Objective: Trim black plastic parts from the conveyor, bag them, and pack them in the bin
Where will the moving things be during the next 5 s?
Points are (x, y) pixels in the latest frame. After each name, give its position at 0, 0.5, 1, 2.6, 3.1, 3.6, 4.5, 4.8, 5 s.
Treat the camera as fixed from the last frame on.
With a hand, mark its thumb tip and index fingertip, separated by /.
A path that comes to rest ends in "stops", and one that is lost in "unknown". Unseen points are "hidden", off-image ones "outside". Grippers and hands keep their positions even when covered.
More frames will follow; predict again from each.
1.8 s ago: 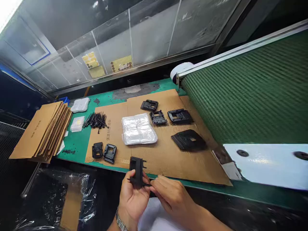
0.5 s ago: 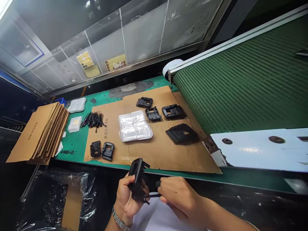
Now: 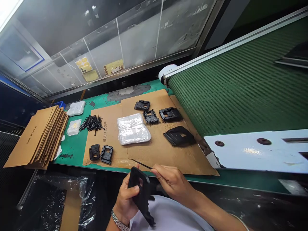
black plastic housing: (142, 194) (152, 215) (147, 215) hidden (100, 175) (79, 174) (127, 188) (142, 196) (158, 207)
thin black plastic stick: (143, 165) (150, 192) (157, 214) hidden hidden hidden hidden hidden hidden
thin black plastic stick: hidden hidden hidden hidden hidden (99, 127) (130, 172) (159, 226) (177, 200)
left hand: (140, 189)/(140, 175) (142, 207)/(142, 191) (134, 197)/(139, 187) (162, 147)/(165, 145) (94, 173)/(100, 166) (74, 172)/(80, 166) (121, 174)/(127, 170) (134, 179)/(139, 174) (147, 188)/(152, 182)
right hand: (154, 171)/(162, 184) (154, 193)/(165, 207) (162, 212)/(171, 228) unknown

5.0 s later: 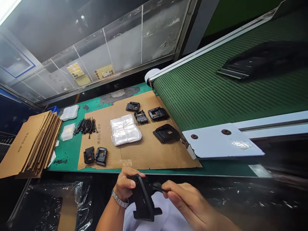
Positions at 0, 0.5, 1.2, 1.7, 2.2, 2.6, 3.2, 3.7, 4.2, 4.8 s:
black plastic housing: (144, 198) (135, 170) (123, 169) (122, 173) (113, 166) (116, 165) (116, 160) (128, 159) (135, 155) (135, 155)
thin black plastic stick: (159, 189) (133, 185) (131, 177) (128, 155) (161, 148) (164, 151) stops
left hand: (134, 182)/(140, 177) (122, 160)/(132, 160) (121, 156)/(121, 150) (118, 160)/(120, 151) (117, 160)/(119, 155) (119, 159)/(122, 157) (118, 155)/(123, 160) (125, 163)/(128, 163) (119, 156)/(119, 156) (114, 143)/(115, 142)
right hand: (166, 197)/(163, 204) (138, 186)/(143, 186) (132, 174)/(140, 183) (131, 155)/(137, 165) (163, 151)/(165, 154) (148, 152)/(145, 147) (118, 177)/(116, 169) (128, 157)/(124, 154) (122, 137)/(121, 138) (119, 136)/(119, 138)

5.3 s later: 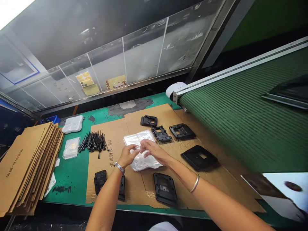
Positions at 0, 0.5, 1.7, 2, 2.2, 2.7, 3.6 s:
black plastic housing: (165, 189) (165, 189) (166, 192) (176, 192) (198, 223) (176, 211) outside
clear plastic bag: (143, 154) (153, 164) (150, 185) (153, 190) (155, 190) (166, 195) outside
left hand: (140, 150)/(140, 149) (143, 158)/(141, 154) (137, 192)/(140, 190) (139, 192)/(142, 190) (145, 194)/(146, 188) (160, 205)/(159, 193) outside
right hand: (140, 142)/(140, 148) (158, 166)/(163, 174) (170, 199)/(172, 195) (188, 203)/(188, 202) (216, 230)/(207, 222) (190, 221)/(188, 214) outside/(190, 214)

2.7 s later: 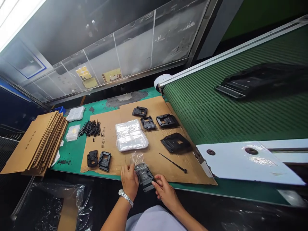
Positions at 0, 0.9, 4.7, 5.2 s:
black plastic housing: (145, 176) (144, 184) hidden hidden
black plastic housing: (246, 83) (246, 83) (142, 186) (137, 170)
clear plastic bag: (140, 166) (147, 186) hidden hidden
left hand: (133, 171)/(135, 164) outside/(181, 216) (140, 181)/(141, 177) (137, 165)/(137, 164)
right hand: (151, 181)/(154, 179) (152, 180)/(150, 174) (166, 199)/(153, 190) (174, 167)/(167, 168)

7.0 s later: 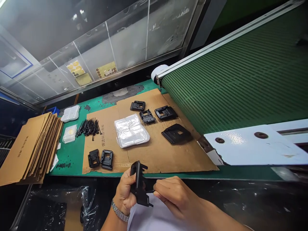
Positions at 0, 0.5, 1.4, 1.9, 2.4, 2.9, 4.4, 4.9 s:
black plastic housing: (140, 184) (144, 196) (141, 198) (140, 172) (140, 184) (138, 179) (143, 161) (146, 160)
thin black plastic stick: (151, 191) (146, 174) (162, 214) (138, 189) (143, 177) (143, 174) (173, 151) (173, 151)
left hand: (142, 175)/(141, 170) (143, 189)/(142, 175) (143, 188)/(143, 177) (130, 159)/(139, 160) (132, 167)/(134, 158) (131, 168)/(125, 154) (135, 172)/(137, 174) (126, 159)/(124, 158)
right hand: (156, 194)/(165, 207) (153, 175)/(161, 189) (169, 209)/(167, 216) (147, 193)/(149, 189) (147, 177)/(153, 186) (148, 173)/(155, 187) (141, 153)/(138, 149) (125, 139)/(125, 140)

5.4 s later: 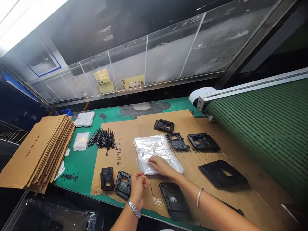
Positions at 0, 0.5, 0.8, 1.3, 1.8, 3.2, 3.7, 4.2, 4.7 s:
black plastic housing: (175, 201) (175, 201) (175, 201) (175, 201) (175, 201) outside (173, 212) (179, 204) (185, 208)
clear plastic bag: hidden (154, 162) (162, 171) (172, 188) (176, 195) (171, 192) (167, 201) (181, 203) (204, 230)
left hand: (146, 176)/(144, 173) (152, 156)/(153, 157) (154, 161)/(156, 162) (159, 171)/(155, 165) (164, 190)/(163, 191) (158, 198)/(162, 195) (159, 206)/(159, 203) (187, 227)/(189, 220) outside/(194, 220)
right hand: (148, 162)/(149, 166) (155, 152)/(153, 157) (167, 174)/(169, 181) (183, 198)/(188, 203) (188, 193)/(199, 203) outside (191, 227)/(187, 221) (195, 216)/(192, 206) (206, 222)/(197, 212)

